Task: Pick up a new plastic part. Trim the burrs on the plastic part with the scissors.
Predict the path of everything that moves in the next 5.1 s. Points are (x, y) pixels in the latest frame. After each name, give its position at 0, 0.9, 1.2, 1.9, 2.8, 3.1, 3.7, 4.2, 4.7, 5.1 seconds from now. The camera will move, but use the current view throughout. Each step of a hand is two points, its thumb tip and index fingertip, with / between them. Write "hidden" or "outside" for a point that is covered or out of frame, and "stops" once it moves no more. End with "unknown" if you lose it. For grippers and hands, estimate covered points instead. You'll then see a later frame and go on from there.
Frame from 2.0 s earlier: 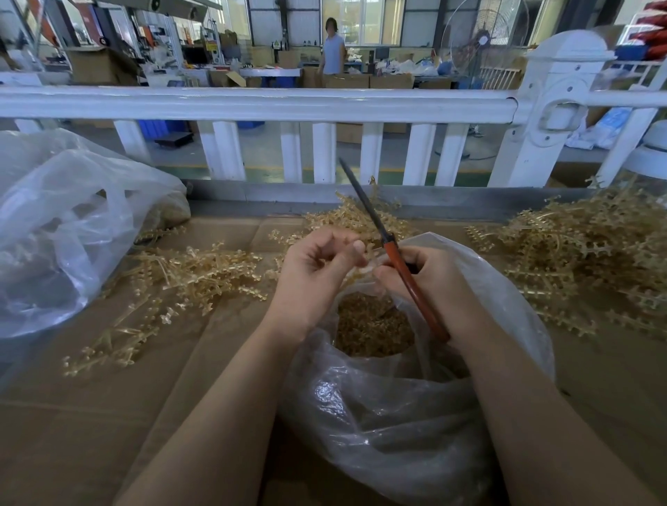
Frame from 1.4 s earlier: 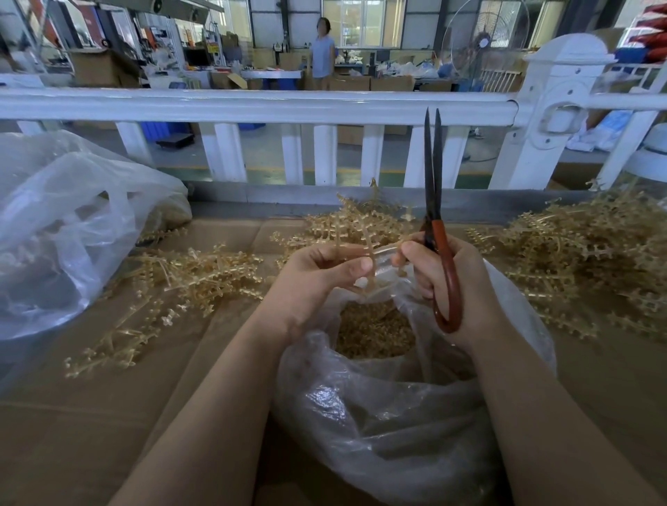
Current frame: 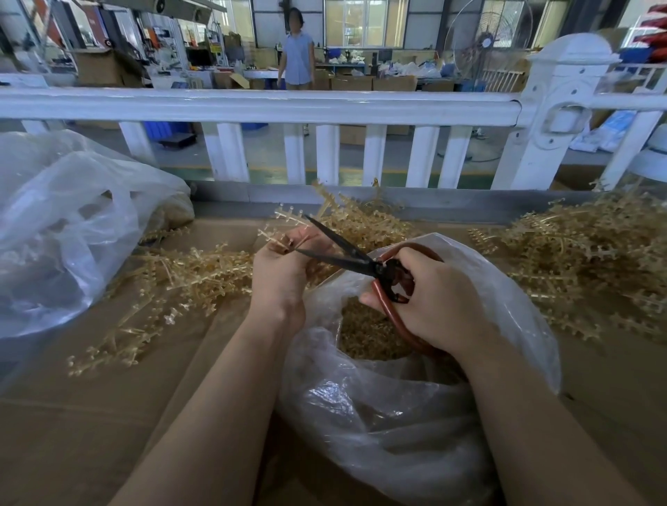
red-handled scissors: (380, 270) (385, 262) stops
gold plastic sprig: (302, 240) (317, 242) (317, 243) (326, 242) (329, 240) (332, 241) (332, 244) (335, 253) (343, 262) (345, 265)
left hand: (329, 244)/(326, 239) (351, 252)/(340, 236) (348, 249)/(336, 234) (345, 249)/(346, 242) (344, 248)/(348, 239) (344, 246)/(349, 241) (347, 252)/(341, 246) (340, 247)/(342, 244) (348, 258)/(350, 249) (344, 259)/(348, 254)
right hand: (359, 288)/(380, 273) (364, 280)/(384, 264) (362, 284)/(387, 266) (360, 281)/(390, 266) (362, 279)/(391, 268) (362, 278)/(391, 270) (365, 279)/(379, 260) (365, 281)/(387, 263) (365, 282)/(390, 269) (367, 275)/(395, 273)

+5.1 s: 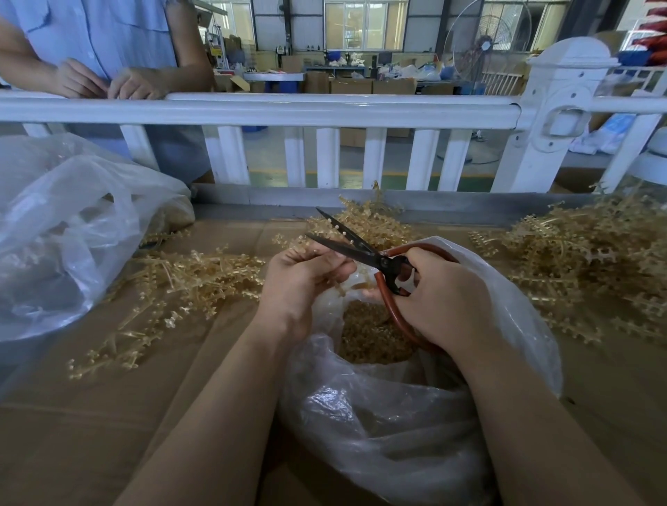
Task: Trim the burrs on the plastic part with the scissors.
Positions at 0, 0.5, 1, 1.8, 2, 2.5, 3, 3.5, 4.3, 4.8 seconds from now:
left hand: (344, 262)/(347, 258) (343, 258)/(342, 257) (346, 256)/(347, 251) (338, 261)/(340, 256) (339, 253)/(340, 257) (345, 266)/(349, 261) (352, 262)/(352, 259) (353, 261)/(361, 258) (345, 256)/(358, 250) (345, 253)/(355, 258)
right hand: (366, 279)/(394, 277) (367, 275)/(393, 273) (373, 275)/(396, 271) (361, 289)/(386, 266) (365, 289)/(384, 267) (363, 289)/(387, 275) (365, 287)/(387, 275) (365, 286)/(388, 270) (364, 284)/(385, 273) (361, 281)/(383, 275)

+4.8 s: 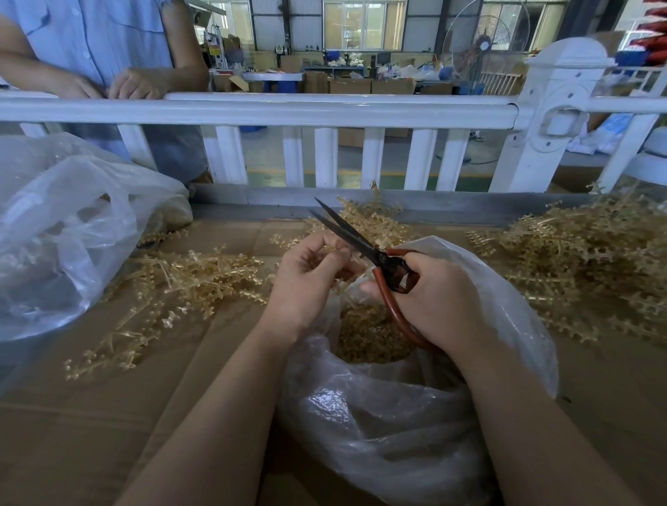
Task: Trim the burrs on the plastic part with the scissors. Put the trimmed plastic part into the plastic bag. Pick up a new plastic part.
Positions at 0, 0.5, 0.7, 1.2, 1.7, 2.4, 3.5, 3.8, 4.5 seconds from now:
red-handled scissors: (382, 261) (408, 236) (412, 236) (401, 239) (401, 241) (381, 266) stops
gold plastic sprig: (349, 263) (376, 256) (378, 261) (371, 255) (371, 254) (331, 233) (331, 219) (331, 219) (338, 227)
left hand: (344, 252)/(353, 257) (371, 261)/(369, 268) (384, 291)/(387, 286) (364, 263)/(367, 262) (361, 265)/(361, 256) (343, 254)/(339, 244) (337, 251)/(330, 241) (339, 253)/(332, 252) (340, 256)/(345, 258)
right hand: (360, 281)/(382, 274) (385, 259)/(392, 268) (389, 254)/(398, 267) (374, 254)/(387, 276) (378, 260)/(388, 267) (362, 289)/(375, 274) (367, 285)/(385, 277) (365, 287)/(386, 281) (366, 286)/(388, 271)

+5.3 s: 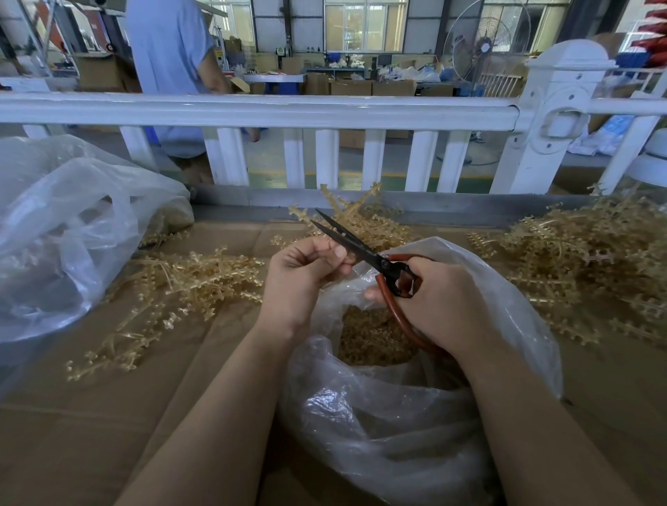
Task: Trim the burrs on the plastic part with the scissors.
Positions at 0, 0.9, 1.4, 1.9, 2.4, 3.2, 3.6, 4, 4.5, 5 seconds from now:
red-handled scissors: (385, 267) (398, 244) (393, 246) (387, 254) (386, 264) stops
gold plastic sprig: (342, 226) (374, 251) (368, 251) (359, 242) (348, 232) (345, 228) (346, 231) (346, 236) (354, 251) (354, 254)
left hand: (345, 253)/(351, 258) (371, 270)/(371, 264) (363, 252)/(364, 262) (355, 252)/(352, 258) (341, 249)/(345, 257) (341, 245)/(352, 248) (340, 248)/(342, 250) (335, 250)/(336, 246) (343, 260)/(345, 260) (345, 258)/(345, 260)
right hand: (366, 289)/(386, 278) (374, 265)/(379, 277) (374, 269)/(380, 274) (365, 273)/(381, 275) (364, 283)/(388, 269) (368, 274)/(395, 277) (366, 281)/(398, 280) stops

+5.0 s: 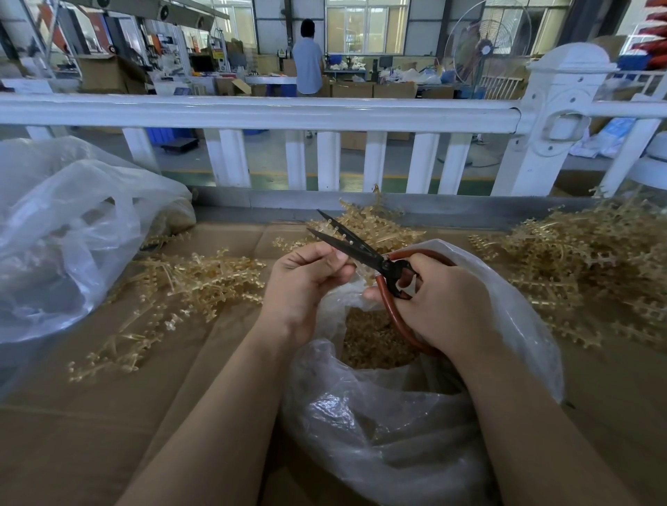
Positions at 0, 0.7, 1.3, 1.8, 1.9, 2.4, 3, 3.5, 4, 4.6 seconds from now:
gold plastic sprig: (356, 256) (359, 258) (359, 256) (360, 256) (360, 257) (366, 255) (369, 249) (372, 249) (372, 247) (342, 242)
left hand: (348, 260)/(347, 262) (351, 261)/(350, 262) (340, 250)/(348, 249) (338, 247)/(348, 251) (338, 249)/(348, 253) (337, 252)/(345, 257) (340, 253)/(352, 258) (343, 254)/(353, 260) (346, 255)/(355, 256) (307, 241)/(315, 243)
right hand: (366, 281)/(395, 279) (375, 280)/(398, 276) (373, 285)/(398, 274) (374, 279)/(397, 274) (375, 278)/(396, 273) (374, 276)/(397, 275) (381, 275)/(395, 279) (378, 280)/(389, 264) (380, 280)/(390, 276) (379, 280)/(385, 277)

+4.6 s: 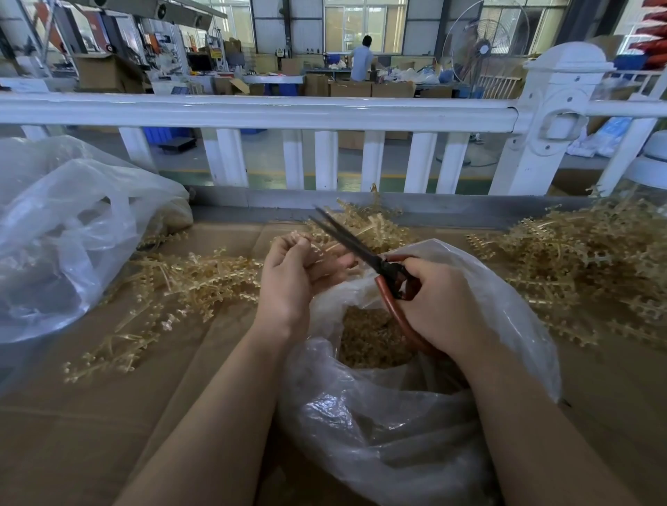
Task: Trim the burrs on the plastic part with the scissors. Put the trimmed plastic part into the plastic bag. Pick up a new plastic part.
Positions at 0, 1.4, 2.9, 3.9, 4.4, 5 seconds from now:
red-handled scissors: (384, 269) (433, 232) (430, 232) (419, 236) (422, 235) (428, 231)
gold plastic sprig: (339, 242) (368, 254) hidden hidden hidden hidden
gold plastic sprig: hidden hidden hidden (309, 209) (360, 239) (378, 255)
left hand: (304, 241)/(311, 243) (335, 241)/(338, 245) (267, 236)/(269, 231) (296, 227)/(309, 230) (349, 252)/(355, 254) (353, 264)/(361, 265)
right hand: (376, 280)/(381, 276) (403, 249)/(405, 261) (404, 249)/(403, 264) (395, 252)/(398, 273) (397, 253)/(400, 275) (398, 258)/(398, 264)

